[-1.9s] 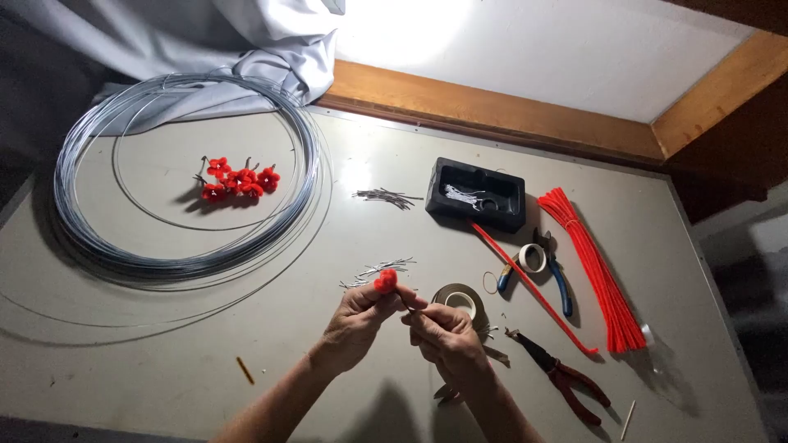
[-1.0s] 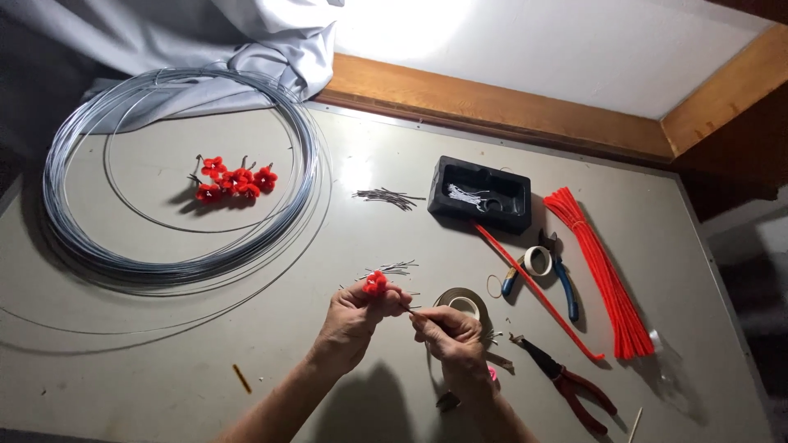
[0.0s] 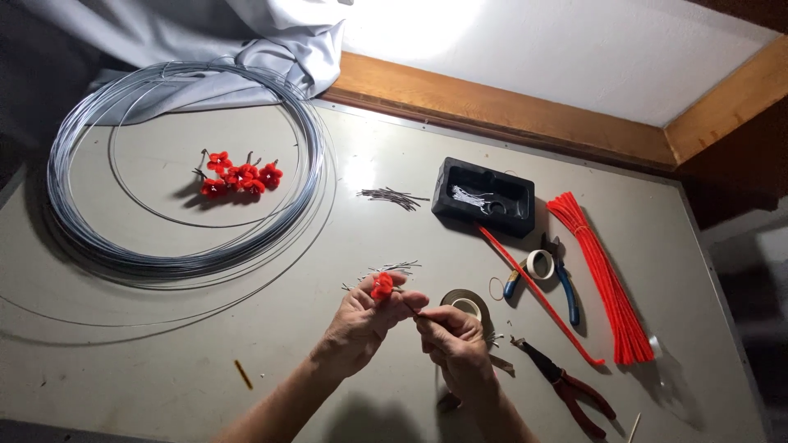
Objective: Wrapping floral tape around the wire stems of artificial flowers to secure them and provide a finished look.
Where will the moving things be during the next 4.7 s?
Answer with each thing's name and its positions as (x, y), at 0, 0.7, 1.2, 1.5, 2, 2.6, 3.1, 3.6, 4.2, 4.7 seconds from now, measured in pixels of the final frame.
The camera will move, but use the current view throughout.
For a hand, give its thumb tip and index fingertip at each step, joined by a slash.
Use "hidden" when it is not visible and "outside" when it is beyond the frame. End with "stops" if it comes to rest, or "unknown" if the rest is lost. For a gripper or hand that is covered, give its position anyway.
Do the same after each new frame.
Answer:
left hand: (402, 303)/(403, 282) (396, 296)/(407, 293) (402, 298)/(401, 296) (395, 294)/(412, 292) (399, 300)/(414, 297) (394, 291)/(409, 291) (396, 300)/(409, 293) (404, 300)/(404, 293) (407, 303)/(410, 293) (406, 302)/(417, 294)
right hand: (423, 322)/(419, 316) (423, 322)/(419, 321) (420, 325)/(418, 326) (421, 323)/(420, 329) (420, 323)/(420, 331) (420, 321)/(420, 331) (417, 325)/(413, 337) (413, 326)/(415, 333) stops

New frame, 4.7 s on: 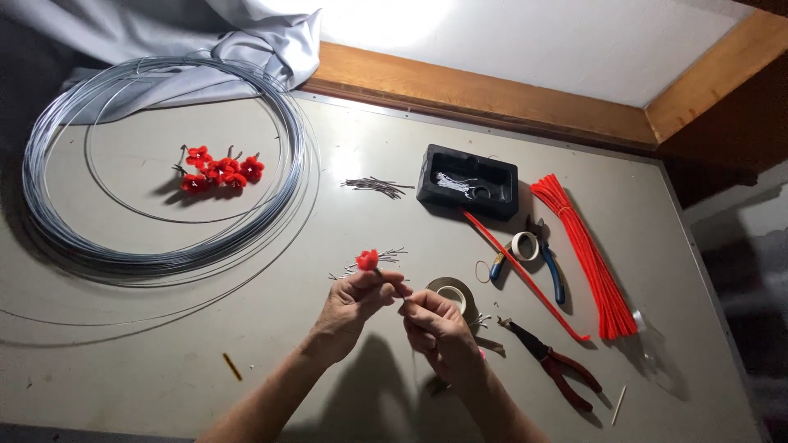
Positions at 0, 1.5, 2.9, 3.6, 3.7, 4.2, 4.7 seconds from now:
red pipe-cleaner flower with wire stem: (368, 262) (368, 278) (375, 291) (376, 284) (378, 284) (358, 263) (370, 268)
pink thread snips: (480, 357) (422, 356) (415, 345) (422, 334) (422, 333) (429, 354) (431, 386)
left hand: (391, 288)/(403, 280) (399, 302)/(397, 290) (408, 313)/(406, 303) (403, 309)/(399, 304) (404, 311)/(398, 303) (390, 287)/(382, 290) (404, 297)/(400, 298)
right hand: (408, 305)/(406, 315) (427, 357)/(405, 351) (425, 337)/(400, 335) (424, 336)/(408, 333) (424, 337)/(410, 332) (422, 359)/(421, 348) (412, 328)/(427, 314)

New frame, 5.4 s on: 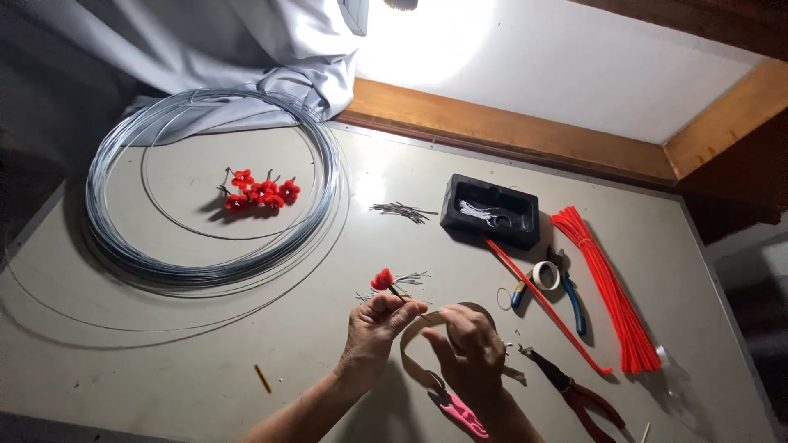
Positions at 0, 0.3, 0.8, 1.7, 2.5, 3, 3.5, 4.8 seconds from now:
red pipe-cleaner flower with wire stem: (383, 282) (395, 289) (388, 288) (401, 286) (403, 293) (396, 288) (399, 293) (411, 301)
left hand: (417, 310)/(412, 310) (423, 319)/(420, 324) (417, 317)/(408, 319) (425, 325)/(427, 299) (415, 309)/(418, 300) (410, 303)/(414, 308) (411, 308)/(415, 306) (425, 316)/(434, 312)
right hand: (428, 329)/(444, 314) (433, 325)/(421, 331) (428, 328)/(426, 327) (441, 330)/(436, 335) (441, 331)/(444, 363) (431, 332)/(432, 325) (441, 329)/(434, 359) (428, 332)/(431, 326)

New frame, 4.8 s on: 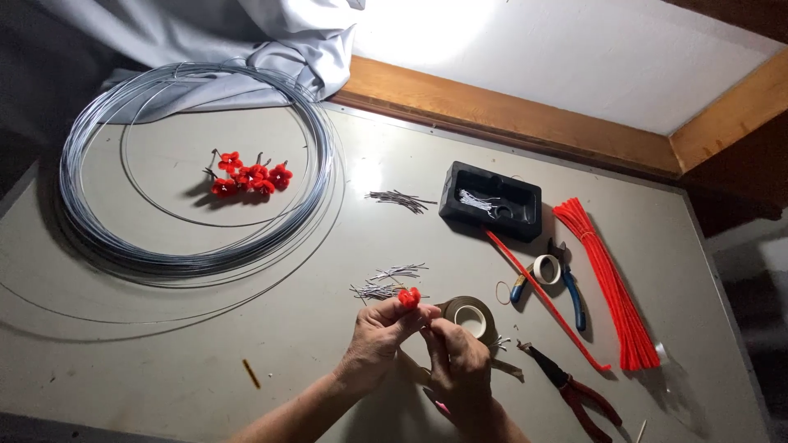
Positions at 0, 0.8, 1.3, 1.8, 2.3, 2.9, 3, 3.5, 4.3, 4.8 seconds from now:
red pipe-cleaner flower with wire stem: (409, 298) (400, 287) (414, 309) (429, 327) (425, 325) (414, 307) (413, 302) (402, 304) (413, 287) (409, 288)
red-handled needle-nose pliers: (568, 385) (568, 385) (568, 385) (568, 385) (568, 385) (570, 386) (570, 383) (600, 387) (465, 285) (467, 304)
left hand: (423, 314)/(432, 309) (411, 306)/(420, 301) (426, 326)/(426, 323) (423, 325)/(432, 311) (425, 325)/(431, 324) (419, 320)/(422, 312) (413, 322)/(417, 311) (400, 312)/(408, 304) (413, 294)/(418, 272) (404, 282)/(420, 275)
right hand: (426, 331)/(429, 325) (425, 332)/(427, 332) (429, 336)/(417, 341) (428, 340)/(439, 324) (423, 345)/(432, 322) (559, 400)/(567, 367) (573, 388)/(571, 360) (586, 381)/(592, 371) (474, 292)/(458, 272) (465, 326)/(457, 317)

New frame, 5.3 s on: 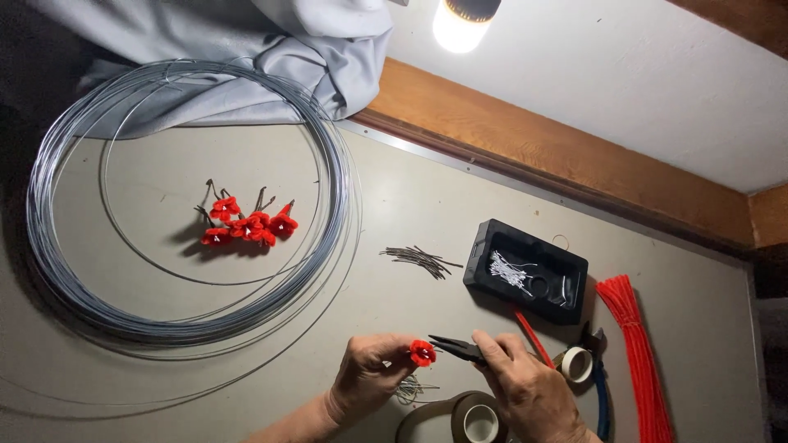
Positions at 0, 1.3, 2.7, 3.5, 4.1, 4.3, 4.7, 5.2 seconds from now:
red pipe-cleaner flower with wire stem: (421, 353) (430, 366) (426, 349) (430, 371) (430, 350) stops
red-handled needle-nose pliers: (483, 356) (489, 375) (494, 350) (490, 379) (489, 357) stops
left hand: (427, 357)/(430, 349) (424, 367)/(440, 351) (428, 356)/(429, 342) (431, 373)/(443, 358) (435, 359)/(431, 348) (432, 360)/(430, 349) (425, 354)/(428, 346) (430, 358)/(435, 347)
right hand: (481, 364)/(478, 327) (481, 382)/(471, 362) (492, 360)/(488, 321) (486, 387)/(473, 374) (482, 363)/(477, 333) (482, 367)/(478, 340) stops

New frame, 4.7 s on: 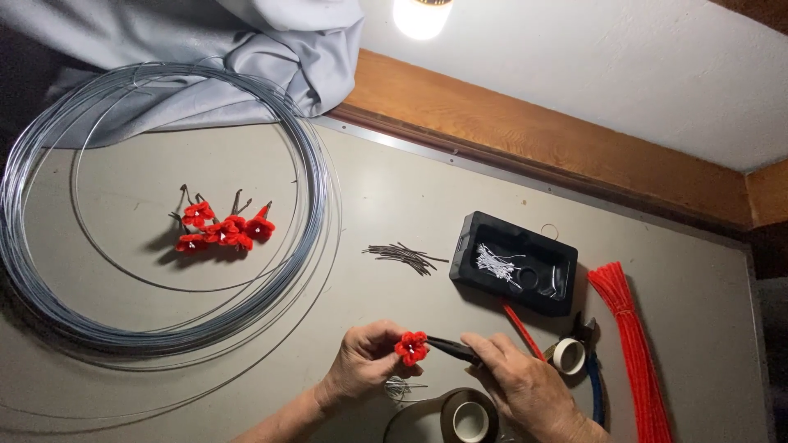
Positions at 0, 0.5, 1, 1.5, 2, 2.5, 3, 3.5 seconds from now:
red pipe-cleaner flower with wire stem: (411, 347) (413, 348) (414, 343) (413, 341) (419, 351) (421, 361) (419, 355) (409, 334)
red-handled needle-nose pliers: (478, 356) (475, 354) (474, 359) (480, 357) (481, 363) (480, 375) (480, 369) (509, 370)
left hand: (412, 353)/(416, 345) (417, 358)/(421, 346) (419, 354)/(419, 346) (415, 349)/(422, 342) (420, 360)/(431, 350) (427, 375)/(432, 352) (424, 364)/(427, 349) (414, 337)/(410, 333)
right hand: (471, 369)/(464, 331) (469, 367)/(466, 337) (467, 373)/(467, 345) (488, 370)/(479, 335) (473, 378)/(472, 346) (486, 393)/(468, 363) (475, 381)/(467, 353) (501, 383)/(500, 347)

